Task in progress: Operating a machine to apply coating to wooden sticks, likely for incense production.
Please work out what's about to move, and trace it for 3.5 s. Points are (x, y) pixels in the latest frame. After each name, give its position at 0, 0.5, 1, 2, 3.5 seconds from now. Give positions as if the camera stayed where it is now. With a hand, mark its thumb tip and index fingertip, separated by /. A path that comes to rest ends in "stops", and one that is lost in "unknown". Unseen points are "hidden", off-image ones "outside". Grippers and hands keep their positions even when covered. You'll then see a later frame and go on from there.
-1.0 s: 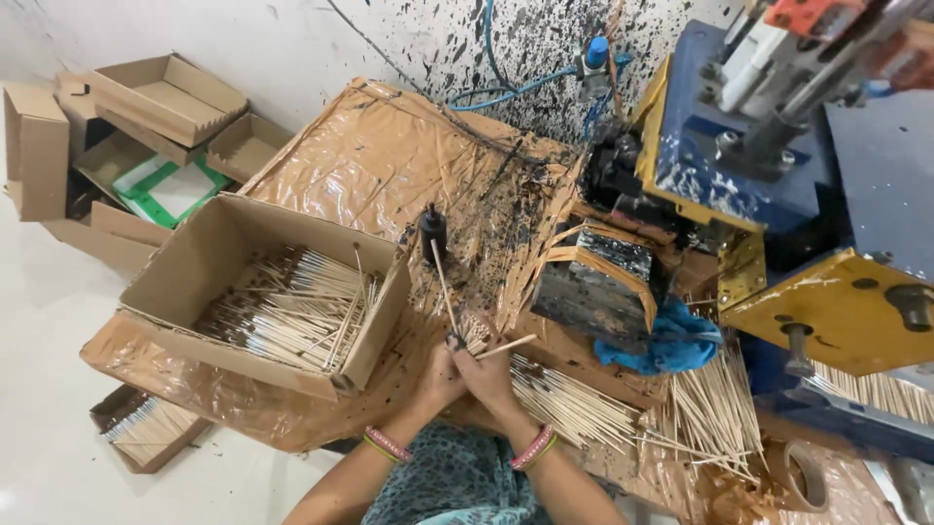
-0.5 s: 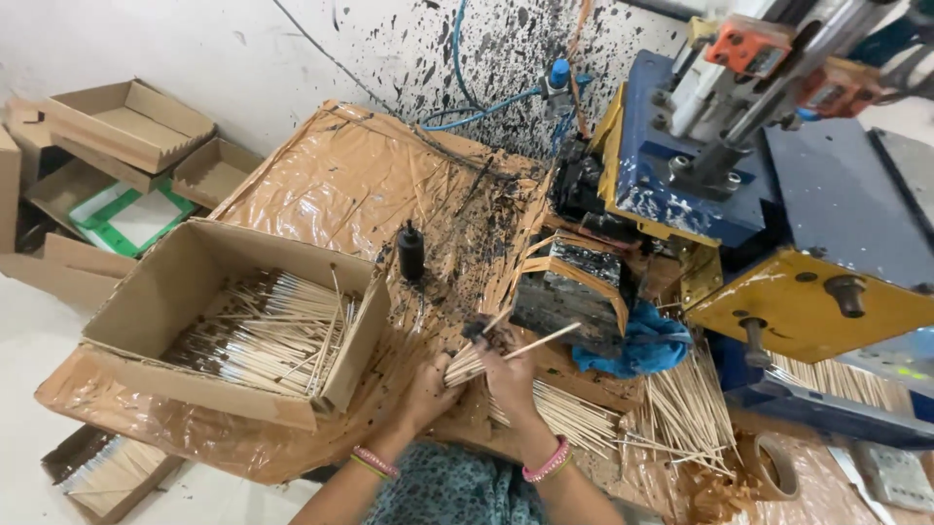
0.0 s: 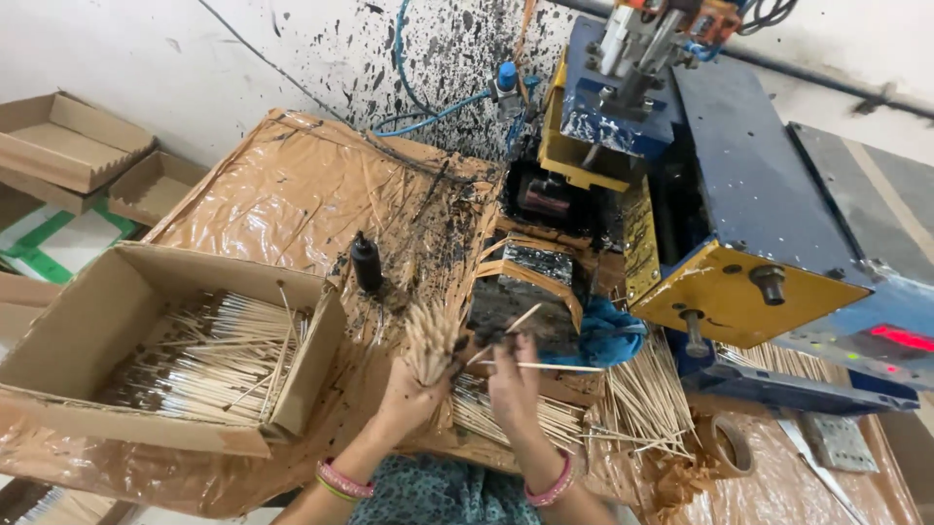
bundle of wooden sticks: (430, 341) (412, 377) (418, 356) (365, 392) (455, 425)
pair of thin wooden sticks: (520, 350) (449, 359) (460, 356) (606, 422) hidden
left hand: (448, 367)/(450, 361) (425, 403)/(426, 386) (423, 392)/(424, 371) (383, 416)/(375, 406) (448, 455)/(452, 439)
right hand: (501, 347)/(505, 325) (415, 404)/(434, 348) (455, 365)/(457, 338) (628, 452)/(628, 425) (538, 424)/(537, 408)

